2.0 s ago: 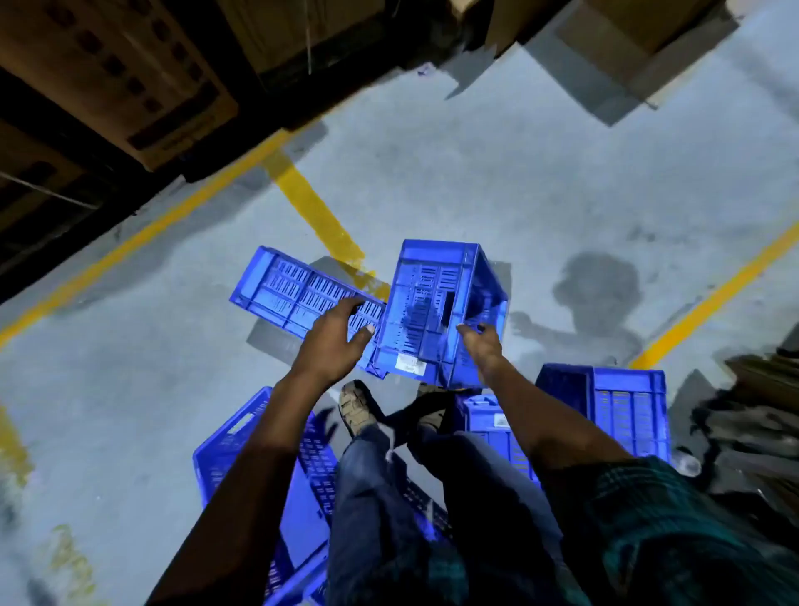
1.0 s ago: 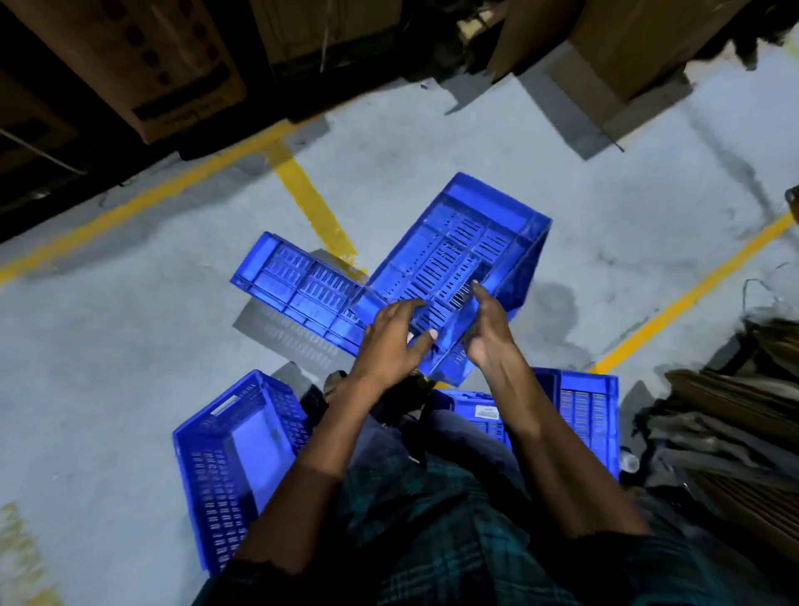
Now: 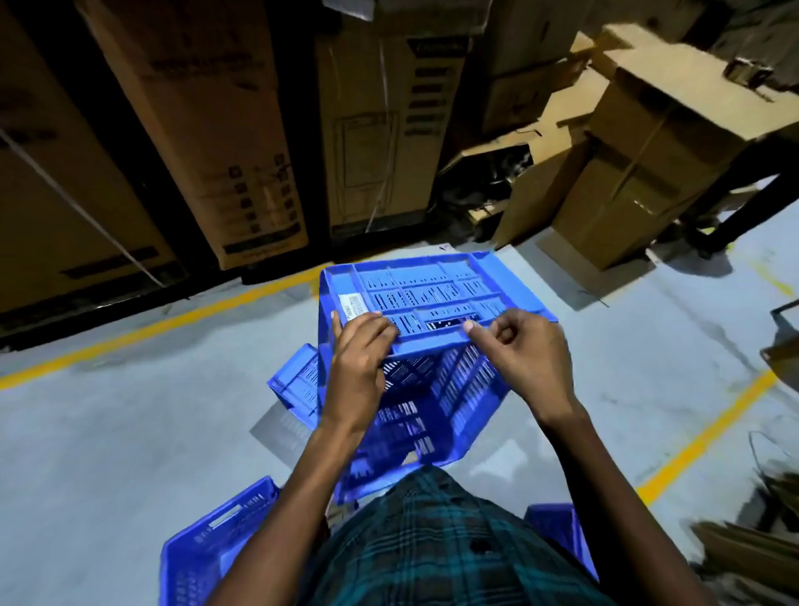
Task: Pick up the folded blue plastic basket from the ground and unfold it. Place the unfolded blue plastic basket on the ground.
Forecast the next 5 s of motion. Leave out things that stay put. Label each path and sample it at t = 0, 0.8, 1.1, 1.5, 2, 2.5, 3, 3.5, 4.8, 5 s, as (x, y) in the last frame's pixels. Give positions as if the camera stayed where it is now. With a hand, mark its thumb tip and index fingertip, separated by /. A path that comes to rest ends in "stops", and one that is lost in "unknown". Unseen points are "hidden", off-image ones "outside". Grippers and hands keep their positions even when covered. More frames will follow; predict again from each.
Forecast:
blue plastic basket with lattice base: (424, 356) (364, 374) (357, 345) (349, 304) (328, 331) (315, 338) (268, 317) (135, 271) (208, 330) (221, 335)
left hand: (368, 350)/(390, 335) (334, 310)/(287, 256) (292, 356)/(221, 327) (260, 369)/(200, 397) (209, 401)/(211, 409) (147, 403)/(156, 418) (78, 369)/(90, 388) outside (136, 349)/(134, 355) (156, 352)/(152, 357)
right hand: (469, 325)/(492, 344) (392, 313)/(414, 299) (409, 289)/(433, 295) (412, 264)/(439, 265) (405, 273)/(432, 276) (438, 250)/(449, 284) (382, 242)/(395, 273) (237, 201)/(253, 227) (259, 292)/(272, 298) (268, 300)/(278, 304)

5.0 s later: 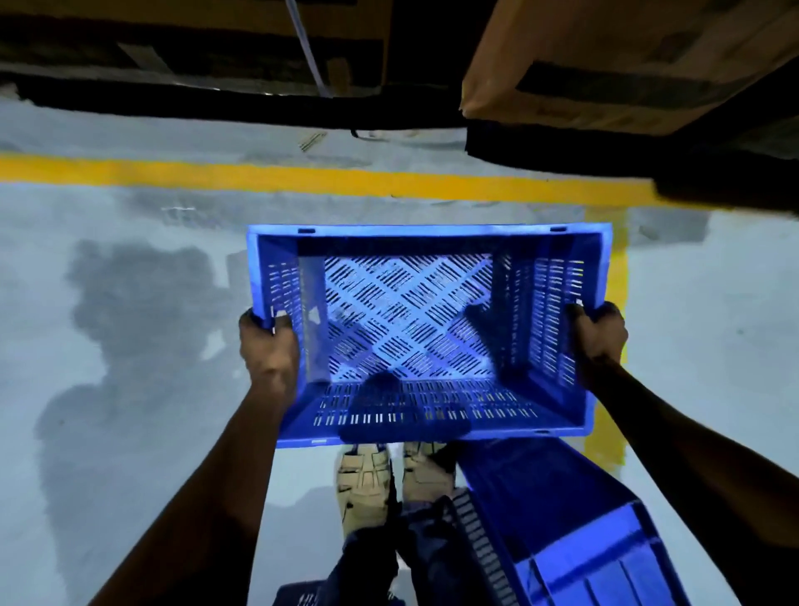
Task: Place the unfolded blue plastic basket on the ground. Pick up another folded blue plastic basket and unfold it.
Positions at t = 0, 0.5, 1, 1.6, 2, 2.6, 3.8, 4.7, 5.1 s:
blue plastic basket with lattice base: (424, 327) (429, 311) (436, 306) (417, 325) stops
blue plastic basket with lattice base: (568, 531) (568, 531) (568, 531) (568, 531) (568, 531) (528, 555) outside outside outside
left hand: (281, 315)/(269, 313) (311, 290)/(294, 291) (350, 301)/(309, 282) (513, 449)/(486, 407) (605, 582)/(578, 533) outside/(554, 551) unknown
right hand: (576, 305)/(580, 314) (562, 284)/(563, 286) (559, 308)/(573, 305) (647, 527)/(653, 511) outside outside unknown

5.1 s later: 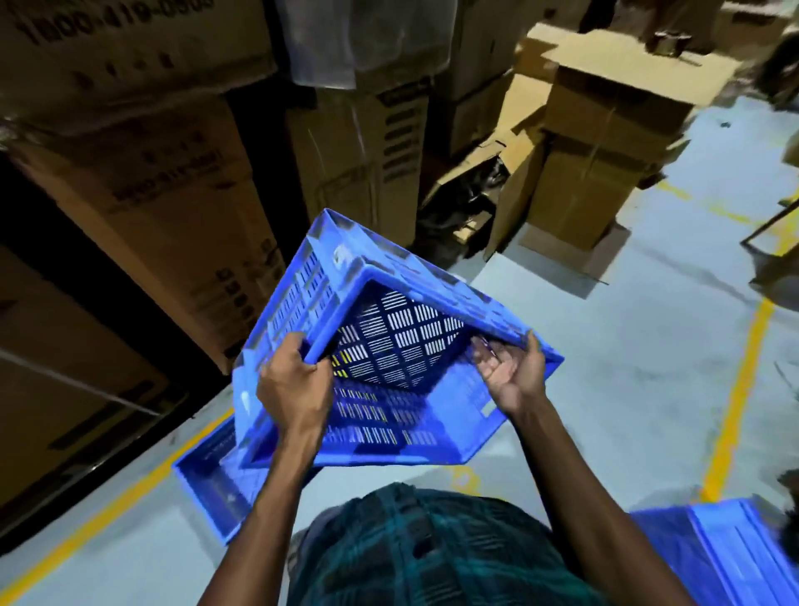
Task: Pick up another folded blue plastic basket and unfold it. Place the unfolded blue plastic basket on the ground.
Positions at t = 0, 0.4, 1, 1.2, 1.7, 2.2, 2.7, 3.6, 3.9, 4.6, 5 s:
blue plastic basket with lattice base: (381, 356) (326, 325) (273, 320) (265, 325) (284, 378) (213, 400) (217, 420) (250, 426) stops
left hand: (314, 363)/(313, 352) (267, 299)/(257, 283) (172, 272)/(153, 284) (147, 286)/(139, 325) (120, 466)/(153, 497) (15, 480)/(47, 508) (78, 492)/(87, 511) (165, 460)/(166, 472) (172, 468)/(168, 487) (180, 493)/(189, 513) (177, 505)/(179, 517)
right hand: (524, 331)/(497, 333) (460, 377)/(463, 383) (402, 333)/(404, 335) (394, 306)/(399, 309) (354, 288)/(359, 285) (297, 304)/(305, 302) (280, 338)/(281, 340) (294, 367)/(295, 370) (297, 375)/(296, 373) (309, 403)/(321, 388) (305, 406)/(316, 389)

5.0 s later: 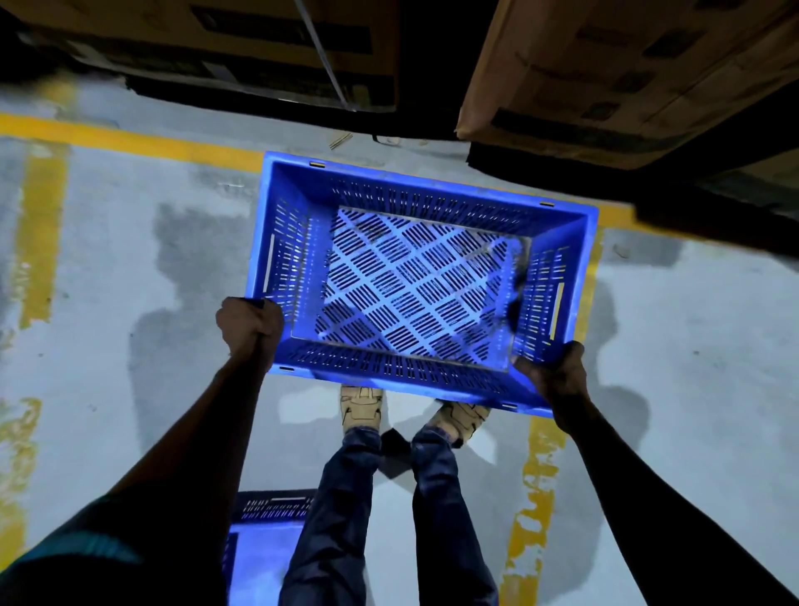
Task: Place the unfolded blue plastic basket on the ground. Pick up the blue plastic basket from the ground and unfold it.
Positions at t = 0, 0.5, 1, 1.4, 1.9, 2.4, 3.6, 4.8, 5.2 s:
blue plastic basket with lattice base: (421, 285) (412, 286) (424, 290) (419, 288) (419, 286) (408, 253) stops
blue plastic basket with solid base: (265, 552) (265, 552) (265, 552) (265, 552) (265, 552) (265, 552) (265, 552) (265, 552) outside
left hand: (265, 304)/(260, 314) (288, 323)/(250, 329) (307, 318)/(263, 326) (301, 319)/(260, 325) (360, 337)/(316, 333) (487, 529)/(462, 469) unknown
right hand: (516, 360)/(553, 352) (526, 364)/(545, 362) (552, 392)/(560, 384) (548, 403)/(557, 387) (504, 407)/(556, 389) (589, 506)/(619, 439) unknown

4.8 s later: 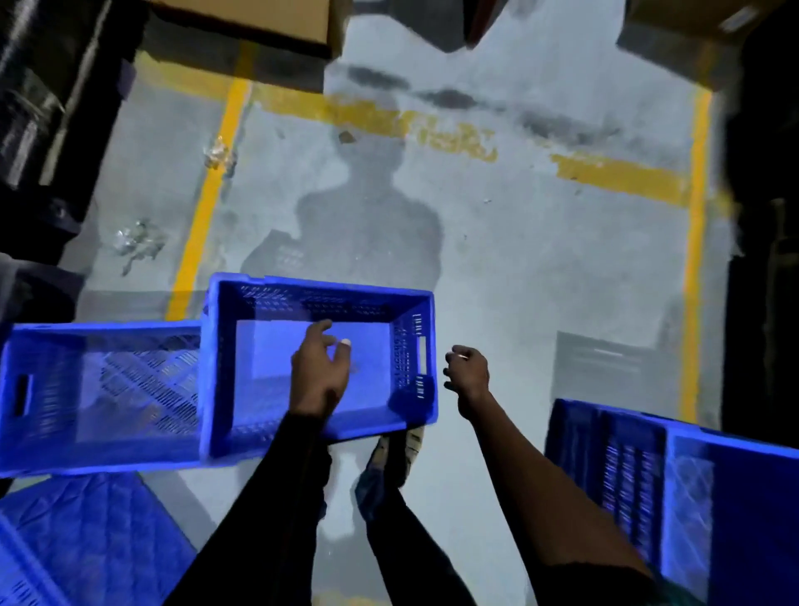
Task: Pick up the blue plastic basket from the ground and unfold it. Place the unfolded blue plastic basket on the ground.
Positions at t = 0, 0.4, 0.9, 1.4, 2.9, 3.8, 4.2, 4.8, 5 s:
blue plastic basket with solid base: (318, 369) (311, 368) (314, 361) (300, 371) outside hidden hidden outside outside
left hand: (344, 346)/(331, 331) (363, 361)/(353, 339) (339, 357)/(329, 342) (196, 377)/(147, 362) outside outside outside outside outside
right hand: (451, 360)/(451, 354) (421, 367)/(429, 366) (420, 359)/(429, 366) (418, 370)/(416, 379) outside unknown

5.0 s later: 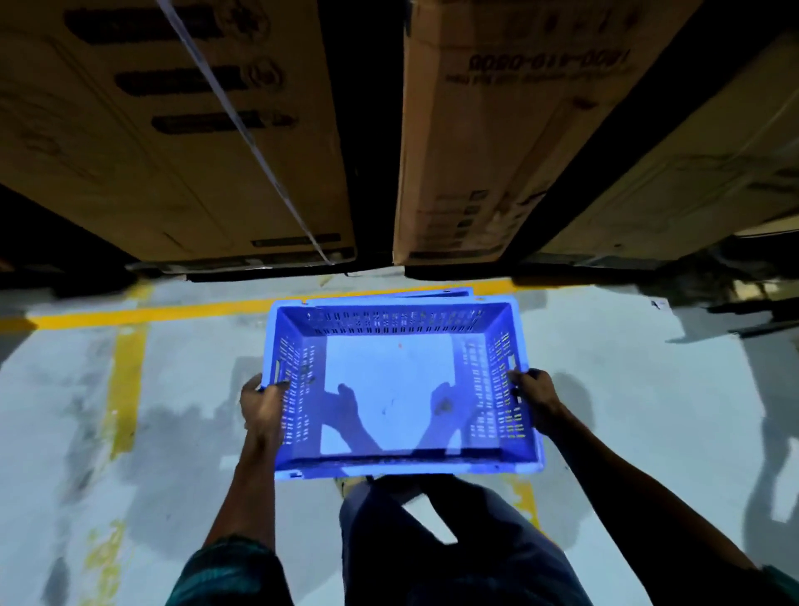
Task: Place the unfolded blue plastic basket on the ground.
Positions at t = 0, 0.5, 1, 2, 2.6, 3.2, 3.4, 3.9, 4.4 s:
blue plastic basket with solid base: (397, 387) (407, 344) (402, 346) (391, 339) (395, 334) (395, 336) (395, 337) (394, 341) (385, 349)
left hand: (292, 385)/(281, 376) (323, 354)/(322, 347) (318, 362)/(315, 356) (312, 418)/(313, 424) (307, 413)/(313, 408) (319, 421)/(315, 413) (311, 416)/(318, 412) (318, 420)/(322, 420) (335, 441)/(329, 436)
right hand: (508, 379)/(508, 386) (495, 350)/(501, 345) (493, 361)/(498, 337) (504, 393)/(496, 371) (490, 404)/(498, 397) (495, 403)/(501, 396) (497, 402)/(500, 388) (493, 412)/(500, 398) (453, 441)/(462, 423)

